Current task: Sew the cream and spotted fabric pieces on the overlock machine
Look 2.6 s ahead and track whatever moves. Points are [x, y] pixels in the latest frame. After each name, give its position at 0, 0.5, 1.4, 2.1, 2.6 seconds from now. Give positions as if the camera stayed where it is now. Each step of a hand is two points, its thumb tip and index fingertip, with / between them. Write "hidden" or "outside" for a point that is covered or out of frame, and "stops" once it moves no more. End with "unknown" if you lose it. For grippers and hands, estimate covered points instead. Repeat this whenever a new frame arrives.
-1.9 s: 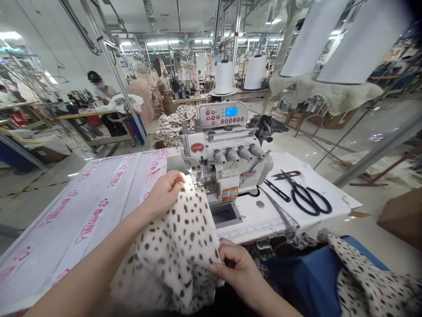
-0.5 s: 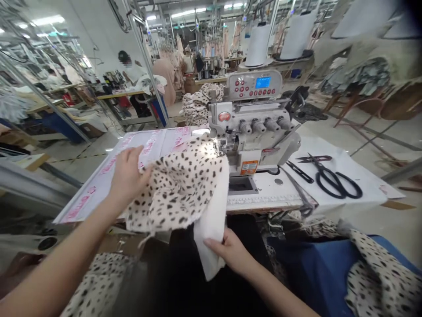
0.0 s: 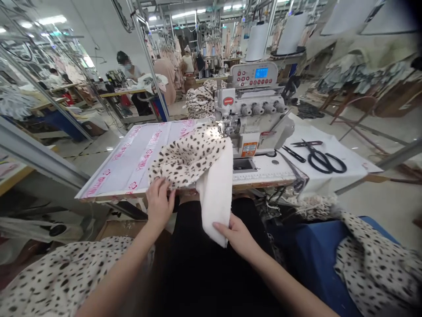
spotted fabric piece with cream lining: [196, 167] [198, 172] [210, 192] [212, 187] [210, 186]
left hand: [177, 194]/[174, 183] [174, 197]/[177, 194] [206, 247]/[211, 248] [214, 254]/[223, 250] [214, 253]/[219, 254]
right hand: [214, 222]/[212, 213] [213, 238]/[212, 228] [221, 266]/[222, 263] [223, 251]/[220, 259] [246, 242]/[218, 255]

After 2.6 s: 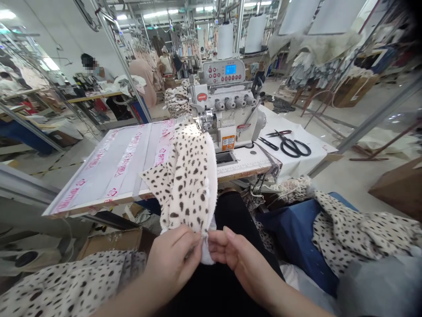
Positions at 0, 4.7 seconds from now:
spotted fabric piece with cream lining: [189, 180] [192, 136]
right hand: [224, 227]/[200, 245] [210, 158]/[202, 163]

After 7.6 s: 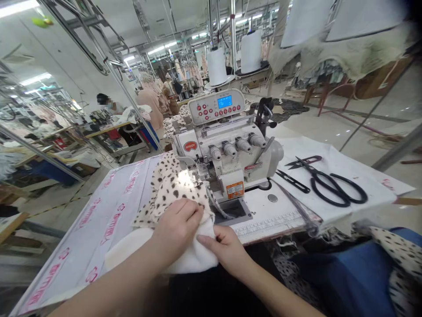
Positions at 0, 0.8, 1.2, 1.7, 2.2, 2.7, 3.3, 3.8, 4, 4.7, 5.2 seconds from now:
spotted fabric piece with cream lining: [174, 201] [172, 194] [180, 209] [175, 213] [173, 203] [183, 206] [179, 197] [179, 200] [176, 194] [173, 194] [177, 195]
left hand: [200, 215]/[203, 213] [201, 204]/[201, 209] [179, 215]/[173, 201] [161, 225]/[157, 216] [172, 237]/[181, 237] [192, 223]/[200, 213] [198, 212]/[205, 203] [194, 203]/[200, 193] [197, 204]/[203, 197] [197, 205]/[201, 193] [196, 207]/[197, 197]
right hand: [199, 237]/[207, 247] [201, 217]/[206, 229] [199, 233]/[198, 234] [197, 242]/[192, 242] [175, 239]/[166, 238] [201, 250]/[197, 255] [205, 235]/[202, 238] [203, 226]/[201, 229] [205, 228]/[202, 230] [204, 218]/[205, 223] [192, 228]/[191, 228]

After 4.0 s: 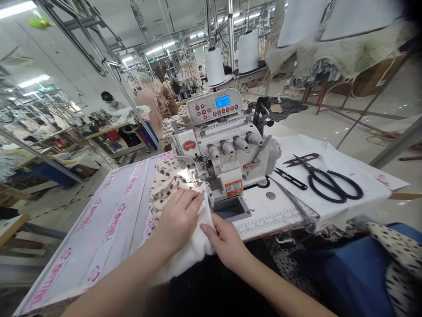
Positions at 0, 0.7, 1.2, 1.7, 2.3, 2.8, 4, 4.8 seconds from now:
spotted fabric piece with cream lining: [175, 192] [173, 192] [177, 194] [176, 193] [170, 191] [172, 191] [170, 211] [173, 223]
left hand: [196, 202]/[202, 195] [196, 202]/[200, 192] [195, 205]/[197, 195] [196, 206]/[202, 200] [198, 195]/[200, 196] [195, 198]/[203, 190] [203, 236]/[208, 233] [176, 205]/[184, 196]
right hand: [204, 225]/[202, 227] [203, 215]/[204, 220] [191, 225]/[191, 226] [198, 223]/[197, 228] [200, 213]/[202, 223] [201, 209]/[203, 218] [205, 226]/[212, 240] [201, 251]/[200, 251]

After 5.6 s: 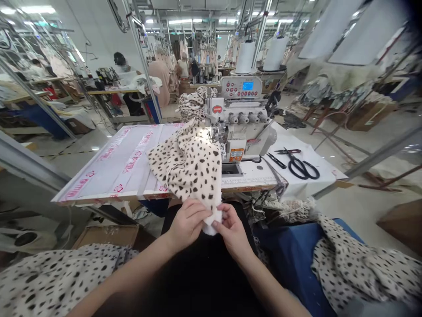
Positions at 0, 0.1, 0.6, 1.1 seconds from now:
left hand: [203, 218]/[214, 214] [204, 222]/[215, 218] [208, 223]/[219, 220] [213, 226]/[225, 221]
right hand: [213, 221]/[217, 211] [212, 226]/[216, 210] [218, 227]/[217, 242] [225, 215]/[224, 235]

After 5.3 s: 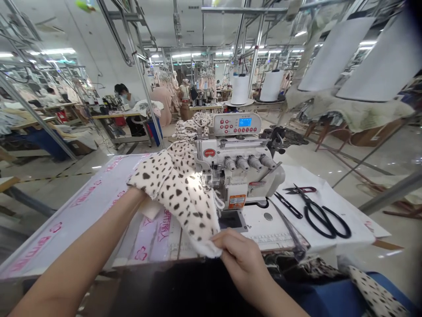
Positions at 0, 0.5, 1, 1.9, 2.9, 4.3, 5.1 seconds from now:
spotted fabric piece with cream lining: [179, 189] [177, 178] [177, 181] [174, 179] [133, 185] [127, 235] [82, 253]
right hand: [224, 247]/[213, 254] [215, 219]/[208, 225] [214, 212]/[207, 210] [213, 203]/[207, 206] [225, 239]/[221, 234] [140, 218]/[146, 211] outside

